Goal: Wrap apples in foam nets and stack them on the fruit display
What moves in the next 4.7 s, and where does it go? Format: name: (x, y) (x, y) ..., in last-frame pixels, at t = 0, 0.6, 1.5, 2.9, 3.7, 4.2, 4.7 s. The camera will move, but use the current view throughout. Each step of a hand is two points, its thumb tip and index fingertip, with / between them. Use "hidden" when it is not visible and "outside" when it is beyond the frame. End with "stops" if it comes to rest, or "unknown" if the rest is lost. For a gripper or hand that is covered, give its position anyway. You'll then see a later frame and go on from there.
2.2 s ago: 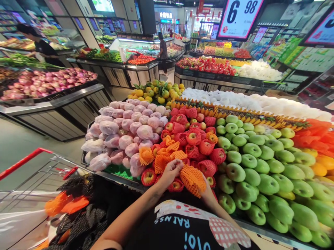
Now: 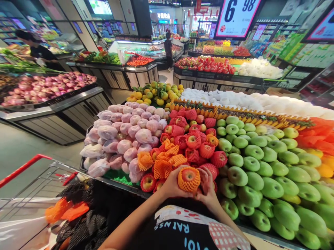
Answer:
red-yellow apple: (189, 178) (220, 122) (215, 122) hidden hidden hidden hidden
orange foam net: (189, 181) (214, 116) (210, 116) hidden hidden (204, 123) (204, 123)
orange foam net: (178, 160) (178, 160) (178, 160) (178, 160) (178, 160) (178, 160) (173, 156)
left hand: (194, 196)/(191, 169) (171, 163)/(170, 150) (167, 158)/(172, 152) (163, 151)/(166, 149) (164, 151)/(168, 150) (164, 151)/(168, 150) (160, 152)/(163, 150)
right hand: (196, 195)/(201, 170) (213, 127)/(223, 120) (209, 125)/(220, 118) (196, 125)/(199, 124) unknown

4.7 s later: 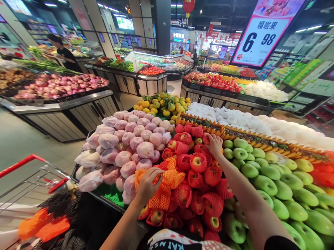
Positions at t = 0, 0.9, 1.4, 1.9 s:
red-yellow apple: (207, 139) (213, 147) (212, 232) (212, 247)
orange foam net: (174, 178) (171, 181) (190, 231) (192, 213)
left hand: (161, 175)/(165, 174) (159, 179)/(158, 174) (192, 213)/(187, 207) (188, 204)/(184, 203)
right hand: (205, 143)/(207, 136) (218, 145)/(212, 146) (227, 238)/(203, 221) outside/(205, 230)

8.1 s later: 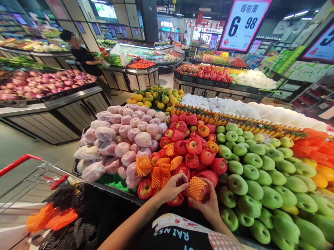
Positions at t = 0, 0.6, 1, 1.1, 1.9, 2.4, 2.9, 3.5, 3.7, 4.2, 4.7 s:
red-yellow apple: (199, 190) (213, 133) (209, 136) stops
orange foam net: (197, 188) (213, 133) (208, 136) stops
large red apple: hidden hidden hidden hidden (202, 121) (203, 119) (213, 116) (208, 181) (207, 189) (199, 198) (207, 207)
orange foam net: (176, 162) (175, 159) (170, 153) (171, 153) (171, 154) (172, 155) (174, 153) (172, 164) (175, 170) (184, 188) (196, 191)
left hand: (191, 185)/(187, 185) (175, 171)/(179, 166) (171, 160)/(170, 154) (171, 159)/(169, 152) (167, 159)/(168, 155) (168, 158)/(170, 156) (168, 155)/(174, 154) (167, 164)/(171, 162) (169, 169)/(172, 168) (178, 185)/(184, 183) (193, 190)/(194, 181)
right hand: (192, 199)/(201, 180) (211, 139)/(215, 130) (208, 143)/(208, 130) (208, 143)/(208, 129) (197, 126)/(201, 123) (200, 122)/(205, 122) (216, 116)/(210, 117) (210, 186)/(207, 171) (200, 200)/(209, 180) (197, 205)/(199, 186) (208, 199)/(206, 191)

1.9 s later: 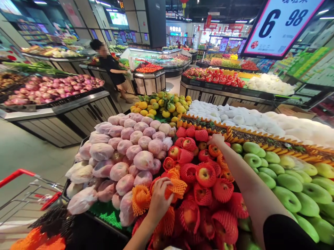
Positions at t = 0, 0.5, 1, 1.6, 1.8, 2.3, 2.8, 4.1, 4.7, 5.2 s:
large red apple: (214, 138) (216, 137) (233, 139) (231, 247) outside outside outside hidden hidden hidden
orange foam net: (176, 186) (177, 188) (181, 188) (178, 212) (182, 224) outside outside outside outside outside
left hand: (171, 192)/(173, 186) (173, 191)/(175, 189) (173, 189)/(181, 187) (171, 209)/(176, 206) (173, 220)/(177, 217) (186, 249)/(195, 248) outside/(210, 248) outside/(184, 249) outside outside
right hand: (207, 142)/(212, 138) (211, 140)/(217, 139) (237, 140)/(226, 138) outside/(225, 222) outside/(231, 241) outside/(214, 246) outside outside outside outside

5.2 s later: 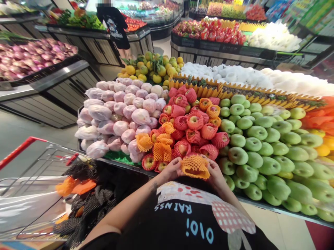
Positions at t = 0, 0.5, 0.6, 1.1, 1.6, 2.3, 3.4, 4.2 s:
large red apple: hidden hidden hidden (195, 165) (198, 165) (193, 169) (237, 174) (198, 175)
orange foam net: (195, 167) (190, 167) (192, 166) (194, 163) (198, 165) (193, 168) (235, 174) (199, 176)
red apple: hidden hidden hidden hidden hidden hidden (198, 173) (157, 164)
left hand: (180, 165)/(180, 165) (177, 160)/(184, 160) (177, 161)/(185, 160) (185, 158)/(183, 159) (191, 160)/(186, 163) (191, 153)/(186, 159) (193, 172)/(202, 171) (163, 169)/(155, 157)
right hand: (206, 164)/(204, 164) (201, 173)/(201, 170) (202, 167)/(203, 166) (204, 161)/(200, 152) (196, 169)/(199, 155) (191, 178)/(195, 159) (256, 171)/(234, 162) (196, 186)/(200, 166)

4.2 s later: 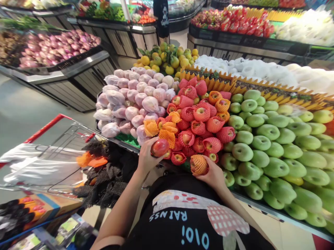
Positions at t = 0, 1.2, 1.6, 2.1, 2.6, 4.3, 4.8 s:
large red apple: (198, 165) (190, 161) (190, 161) hidden hidden hidden hidden
orange foam net: (199, 165) (189, 161) (189, 161) hidden hidden hidden hidden
red apple: (160, 147) (199, 157) (194, 152) (191, 148) hidden hidden (188, 158)
orange foam net: (168, 138) (169, 139) (172, 138) (193, 163) (194, 159) (189, 159) (190, 161)
left hand: (165, 153)/(159, 140) (171, 140)/(175, 134) (166, 134)/(166, 133) (191, 153)/(192, 155) (194, 151)/(191, 150) (183, 149)/(184, 152) (183, 149)/(189, 155)
right hand: (195, 174)/(201, 157) (190, 161)/(201, 150) (190, 158)/(197, 144) (198, 155)/(194, 152) (198, 155)/(198, 155) (195, 152)/(189, 159) (198, 155)/(194, 150)

